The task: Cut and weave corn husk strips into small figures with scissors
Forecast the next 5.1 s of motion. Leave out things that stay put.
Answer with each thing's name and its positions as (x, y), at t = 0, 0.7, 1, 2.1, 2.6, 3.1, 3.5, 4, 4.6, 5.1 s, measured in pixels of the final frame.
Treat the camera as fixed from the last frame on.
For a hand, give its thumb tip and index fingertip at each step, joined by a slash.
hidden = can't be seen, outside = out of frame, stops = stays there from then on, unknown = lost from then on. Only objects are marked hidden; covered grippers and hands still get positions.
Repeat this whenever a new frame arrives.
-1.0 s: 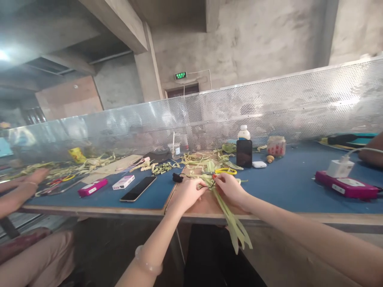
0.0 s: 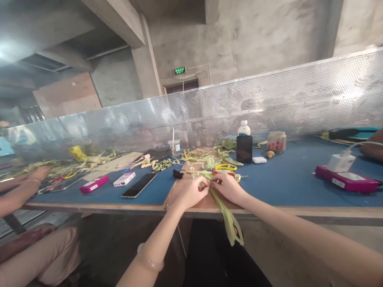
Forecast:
left hand: (208, 189)/(209, 189) (212, 180)/(210, 178) (213, 181)/(215, 181) (210, 179)/(210, 179) (211, 180)/(212, 180) (213, 182)/(213, 181) (211, 183)/(212, 183) (213, 185)/(215, 185) (212, 183)/(212, 184) (212, 182)/(212, 183)

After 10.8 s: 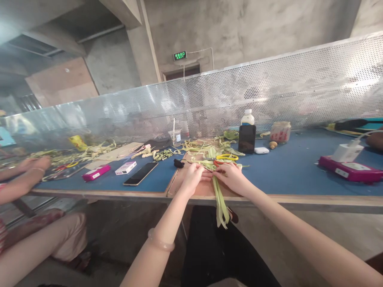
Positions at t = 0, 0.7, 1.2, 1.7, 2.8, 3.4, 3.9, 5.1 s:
left hand: (205, 168)/(204, 168) (206, 165)/(206, 166) (206, 166)/(206, 167) (208, 169)/(206, 166) (211, 170)/(211, 169) (214, 171)/(214, 171) stops

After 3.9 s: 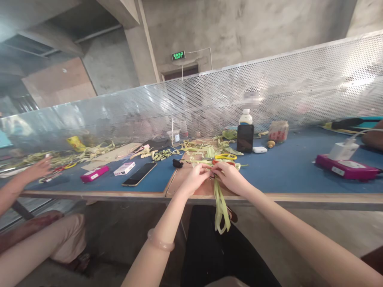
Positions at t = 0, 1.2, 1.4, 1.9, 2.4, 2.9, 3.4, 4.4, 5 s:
pale green corn husk strip bundle: (218, 192) (217, 191) (217, 191) (217, 192) (217, 192) (217, 192) (217, 191) (214, 189) (213, 186)
left hand: (212, 172)/(212, 169) (212, 173)/(213, 171) (211, 172)/(212, 172) (213, 172)/(212, 173) (212, 172)/(213, 173) (214, 171)/(215, 170) (212, 170)/(214, 169) (208, 168)/(208, 169) (202, 165)/(200, 166)
right hand: (215, 170)/(212, 174) (216, 174)/(211, 170) (216, 173)/(213, 167) (215, 174)/(211, 169) (215, 175)/(212, 170) (216, 173)/(215, 177) (216, 172)/(215, 173) (215, 172)/(218, 176) (218, 171)/(221, 175)

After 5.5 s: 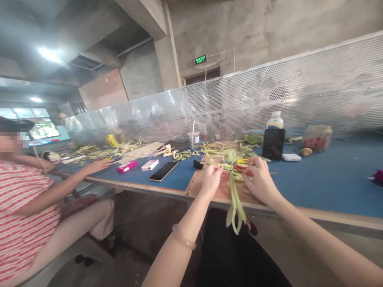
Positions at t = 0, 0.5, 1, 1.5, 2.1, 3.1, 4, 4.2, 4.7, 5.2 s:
pale green corn husk strip bundle: (233, 190) (239, 187) (237, 187) (224, 142) (214, 174) (226, 183) (225, 184) (226, 183) (232, 160) (233, 170)
thin dark stick: hidden hidden hidden (222, 122) (218, 186) (217, 184) (219, 189) (220, 188) (216, 160) (211, 159)
left hand: (223, 168)/(222, 170) (224, 167)/(222, 170) (224, 168)/(222, 170) (217, 119)/(215, 118) (211, 184)/(209, 187) (213, 184)/(210, 187) (219, 190)/(216, 190) (219, 190)/(216, 188) (218, 163)/(215, 165) (212, 161)/(210, 164)

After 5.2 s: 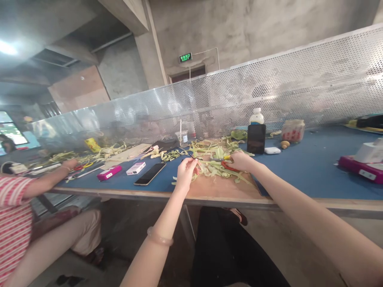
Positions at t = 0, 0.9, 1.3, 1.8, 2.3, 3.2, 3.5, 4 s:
scissors with yellow and red handles: (230, 165) (230, 164) (232, 157) (233, 157) (233, 153) (232, 139) (230, 139) (222, 144)
thin dark stick: (197, 159) (199, 162) (196, 161) (202, 160) (199, 159) (202, 161) (197, 160) (190, 164)
right hand: (226, 164)/(232, 163) (225, 165)/(234, 164) (226, 156)/(235, 161) (230, 158)/(236, 151) (230, 155)/(236, 150) (227, 149)/(235, 135) (226, 150)/(231, 135) (221, 154)/(225, 140)

